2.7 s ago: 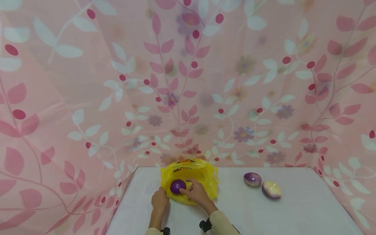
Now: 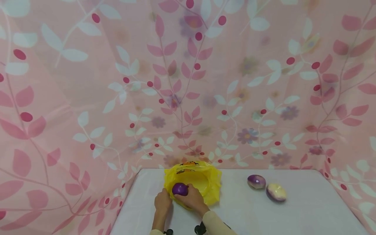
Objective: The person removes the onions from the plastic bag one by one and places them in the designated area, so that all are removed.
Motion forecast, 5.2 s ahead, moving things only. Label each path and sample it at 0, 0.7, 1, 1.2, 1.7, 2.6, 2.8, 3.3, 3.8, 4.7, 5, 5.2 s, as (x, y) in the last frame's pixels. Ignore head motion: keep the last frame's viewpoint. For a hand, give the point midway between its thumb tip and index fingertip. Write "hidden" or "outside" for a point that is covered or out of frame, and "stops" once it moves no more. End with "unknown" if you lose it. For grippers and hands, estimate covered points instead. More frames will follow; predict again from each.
dark purple onion: (180, 190) (181, 190) (181, 189) (181, 189) (182, 189) (185, 190) (186, 190) (190, 189) (197, 189) (207, 190) (210, 191) (212, 191)
right hand: (179, 193) (180, 193) (181, 192) (180, 191) (181, 192) (184, 193) (186, 193) (190, 192) (196, 192) (207, 193) (210, 194) (213, 194)

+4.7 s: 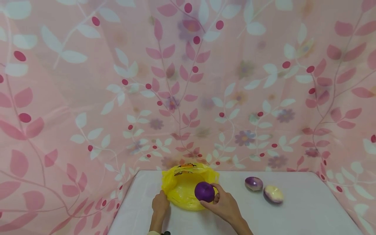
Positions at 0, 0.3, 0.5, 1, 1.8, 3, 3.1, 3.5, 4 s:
dark purple onion: (204, 192) (207, 193) (210, 193) (215, 192) (225, 194) (240, 195) (241, 195) (245, 196) (249, 196)
right hand: (205, 195) (208, 195) (210, 196) (216, 196) (226, 196) (241, 197) (242, 197) (246, 199) (251, 199)

